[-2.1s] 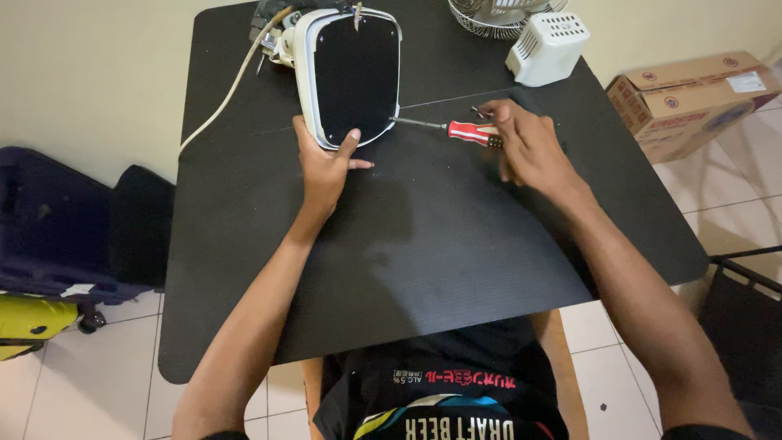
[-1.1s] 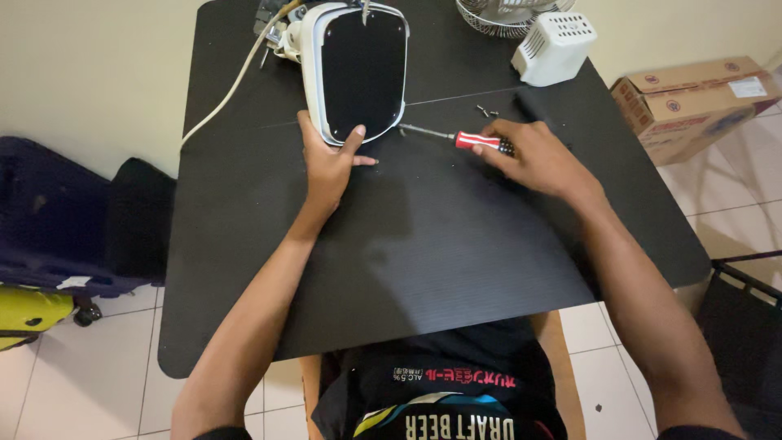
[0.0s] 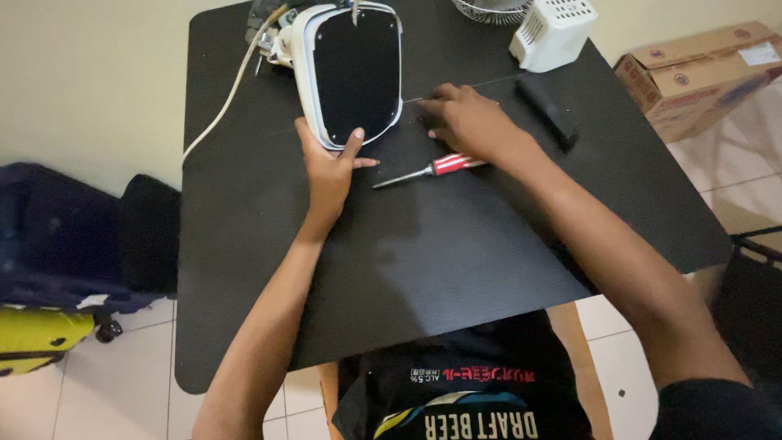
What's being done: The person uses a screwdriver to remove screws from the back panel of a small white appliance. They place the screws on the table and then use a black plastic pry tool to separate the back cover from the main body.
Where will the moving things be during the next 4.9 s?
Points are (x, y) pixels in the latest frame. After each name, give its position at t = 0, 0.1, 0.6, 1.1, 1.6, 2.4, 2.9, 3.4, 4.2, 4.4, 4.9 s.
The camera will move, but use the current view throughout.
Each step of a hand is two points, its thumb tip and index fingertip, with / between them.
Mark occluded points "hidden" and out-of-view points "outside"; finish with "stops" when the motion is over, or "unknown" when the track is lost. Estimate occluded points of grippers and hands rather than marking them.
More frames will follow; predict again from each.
white fan body with black base panel: (345, 71) (346, 70) (348, 70) (350, 68) (350, 68) (349, 87) (347, 98) (347, 100) (344, 92) (344, 92) (349, 96)
screwdriver with flag-pattern handle: (437, 167) (437, 167) (437, 167) (437, 167) (437, 167) (419, 159) (431, 176) stops
black plastic pry tool: (546, 112) (546, 112) (546, 112) (546, 112) (546, 112) (546, 112) (546, 112) (546, 112) (536, 87) (535, 84) (459, 110)
left hand: (359, 129)/(328, 117) (361, 128)/(330, 115) (363, 127)/(330, 111) (364, 128)/(333, 112) (363, 128)/(330, 111) (339, 122)/(331, 119) (338, 125)/(313, 122) (330, 110)/(282, 82) (374, 98)/(386, 76) (432, 130)/(461, 109) (340, 105)/(314, 80)
right hand: (434, 136)/(421, 108) (433, 135)/(416, 112) (436, 139)/(432, 133) (490, 96)/(492, 89) (485, 108)/(484, 99) (412, 168)/(422, 147) (414, 192)/(431, 175) (388, 105)/(392, 88) (481, 99)/(491, 66) (526, 107)/(532, 72) (450, 117)/(458, 92)

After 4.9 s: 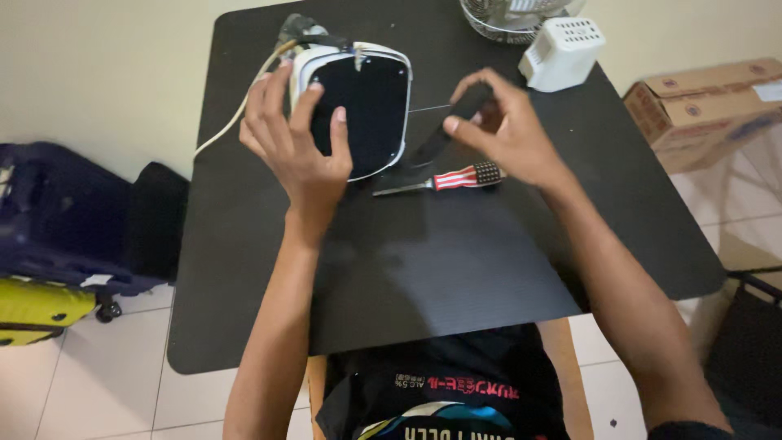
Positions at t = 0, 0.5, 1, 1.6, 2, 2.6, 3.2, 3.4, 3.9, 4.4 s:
white fan body with black base panel: (349, 104) (333, 104) (338, 106) (334, 107) (336, 107) (337, 107) (338, 108) (336, 107) stops
black plastic pry tool: (450, 125) (358, 133) (353, 114) (346, 124) (345, 129) (337, 145) (342, 143) (330, 141) (336, 138) (340, 145)
left hand: (341, 112)/(315, 87) (288, 113)/(277, 83) (277, 115)/(293, 92) (276, 116)/(290, 91) (278, 114)/(290, 91) (279, 109)/(299, 100) (281, 109)/(302, 112) (277, 110)/(302, 108) (261, 110)/(297, 101) (250, 100)/(277, 90)
right hand: (450, 128)/(458, 103) (393, 145)/(400, 119) (388, 141)/(376, 104) (377, 136)/(374, 113) (381, 120)/(376, 128) (367, 148)/(367, 114) (377, 149)/(368, 116) (372, 148)/(360, 115) (374, 155)/(365, 120) (381, 160)/(369, 125)

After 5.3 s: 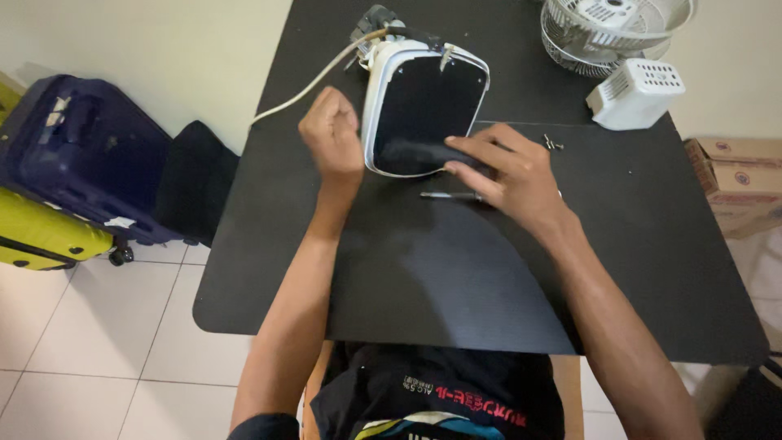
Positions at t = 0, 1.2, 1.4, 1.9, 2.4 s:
black plastic pry tool: (437, 154) (498, 151) (509, 141) (504, 152) (523, 127)
left hand: (338, 108)/(345, 115) (423, 120)/(386, 63) (426, 129)/(393, 64) stops
right hand: (453, 169)/(454, 142) (510, 165)/(507, 144) (516, 156)/(515, 132) (509, 161)/(508, 140) (529, 138)/(534, 116)

